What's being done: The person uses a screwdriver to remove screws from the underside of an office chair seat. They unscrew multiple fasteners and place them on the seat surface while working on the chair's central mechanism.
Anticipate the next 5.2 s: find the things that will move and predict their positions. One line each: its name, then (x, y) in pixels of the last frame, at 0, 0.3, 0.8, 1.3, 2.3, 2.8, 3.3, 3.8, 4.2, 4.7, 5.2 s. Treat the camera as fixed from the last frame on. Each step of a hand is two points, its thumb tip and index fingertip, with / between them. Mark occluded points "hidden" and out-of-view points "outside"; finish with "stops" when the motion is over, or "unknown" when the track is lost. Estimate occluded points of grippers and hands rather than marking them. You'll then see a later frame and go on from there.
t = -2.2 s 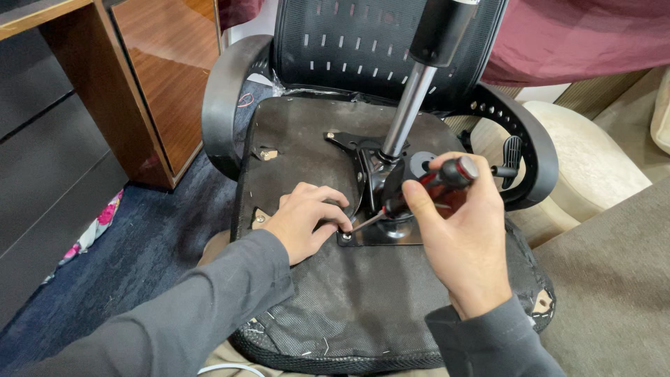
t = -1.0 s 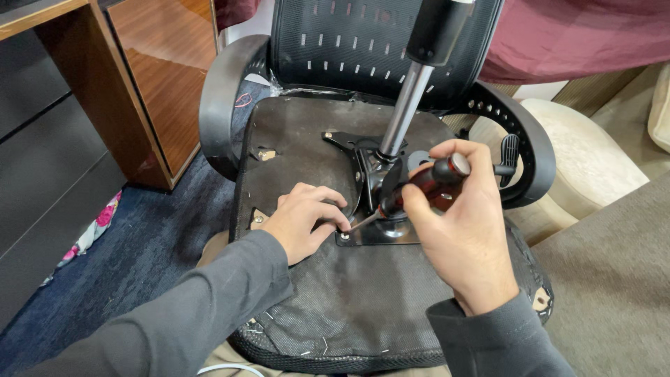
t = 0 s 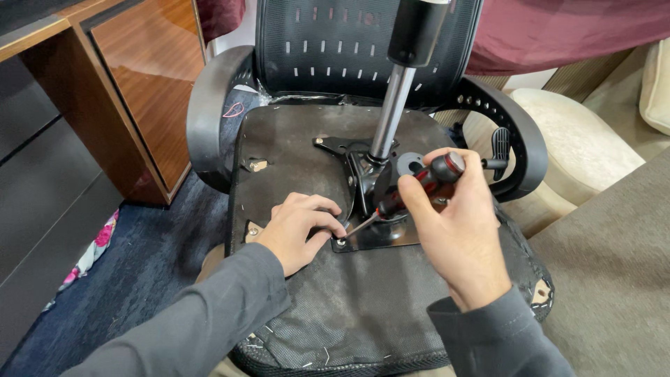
right hand: (405, 180)/(428, 160) (403, 190)/(422, 160) (399, 191)/(421, 171) (401, 198)/(420, 153) (386, 183)/(408, 157) (392, 195)/(404, 158) (389, 192)/(414, 170) (384, 184)/(400, 169) (384, 185)/(404, 158) (396, 187)/(408, 156) (384, 190)/(402, 171)

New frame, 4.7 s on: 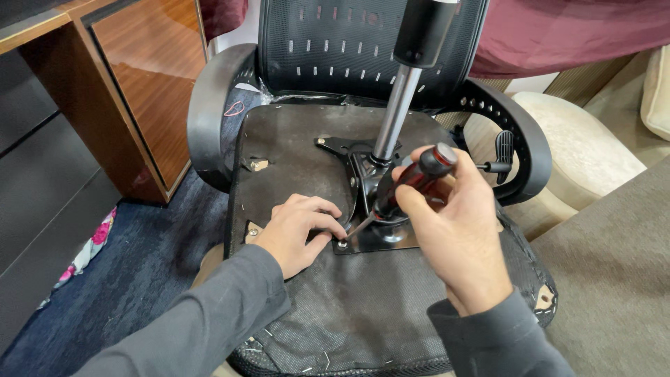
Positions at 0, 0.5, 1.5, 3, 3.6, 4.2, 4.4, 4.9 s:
red and black screwdriver: (407, 185) (406, 194) (412, 189) (410, 192) (406, 187) (414, 196) (420, 202) (401, 186)
right hand: (400, 190)/(412, 159) (387, 193)/(406, 174) (403, 176)/(424, 157) (403, 192)/(418, 165) (395, 191)/(408, 155) (401, 184)/(423, 172) (419, 198)/(440, 165) (393, 193)/(430, 139)

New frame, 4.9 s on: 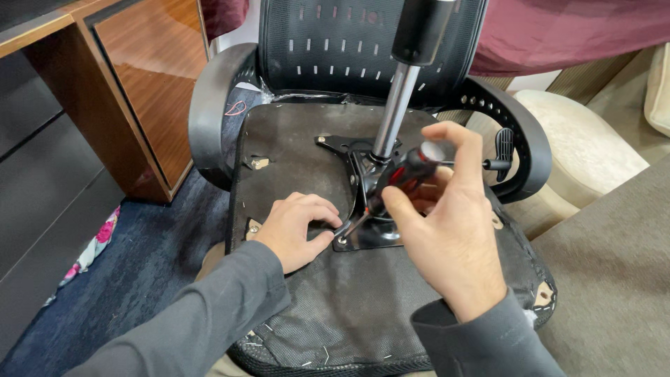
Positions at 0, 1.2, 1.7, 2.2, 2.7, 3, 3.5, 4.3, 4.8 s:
red and black screwdriver: (399, 183) (410, 196) (405, 188) (405, 194) (394, 186) (404, 196) (404, 191) (398, 186) (405, 189)
right hand: (391, 191)/(427, 137) (399, 187)/(416, 173) (392, 193)/(408, 163) (394, 200)/(414, 168) (382, 201)/(389, 171) (381, 193)/(397, 173) (388, 204)/(406, 174) (386, 197)/(397, 160) (387, 191)/(408, 167)

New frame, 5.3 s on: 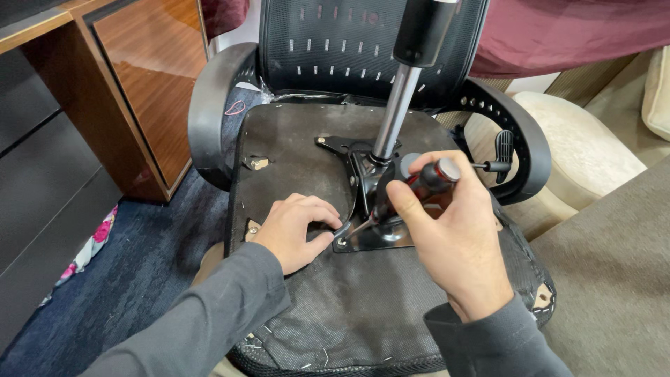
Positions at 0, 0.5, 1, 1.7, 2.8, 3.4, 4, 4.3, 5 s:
right hand: (393, 190)/(412, 171) (393, 188)/(409, 153) (412, 193)/(426, 169) (407, 197)/(416, 162) (399, 190)/(405, 153) (387, 206)/(404, 181) (387, 200)/(404, 175) (402, 194)/(415, 162) (381, 210)/(393, 179)

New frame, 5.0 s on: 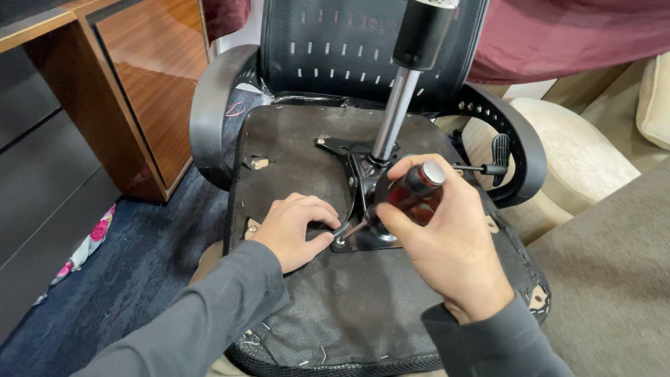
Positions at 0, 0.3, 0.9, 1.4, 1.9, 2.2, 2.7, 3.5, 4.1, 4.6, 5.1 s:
right hand: (380, 211)/(392, 180) (380, 195)/(396, 182) (391, 201)/(403, 170) (405, 182)/(417, 172) (393, 187)/(411, 165) (395, 188)/(412, 166) (404, 206)/(416, 174) (390, 192)/(411, 170) (390, 196)/(403, 165) (382, 208)/(399, 181) (389, 184)/(414, 171)

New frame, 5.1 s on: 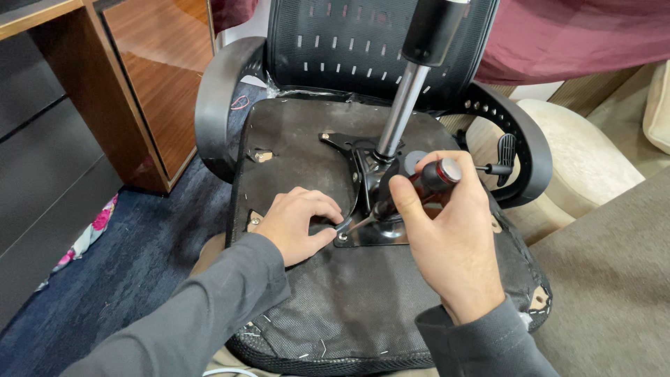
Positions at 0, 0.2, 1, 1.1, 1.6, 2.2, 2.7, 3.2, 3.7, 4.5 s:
right hand: (396, 181)/(421, 168) (402, 194)/(418, 165) (404, 189)/(423, 174) (397, 184)/(424, 175) (398, 187)/(416, 161) (408, 181)/(427, 171) (407, 192)/(431, 159) (408, 191)/(422, 157) (389, 176)/(409, 149) (400, 183)/(418, 167)

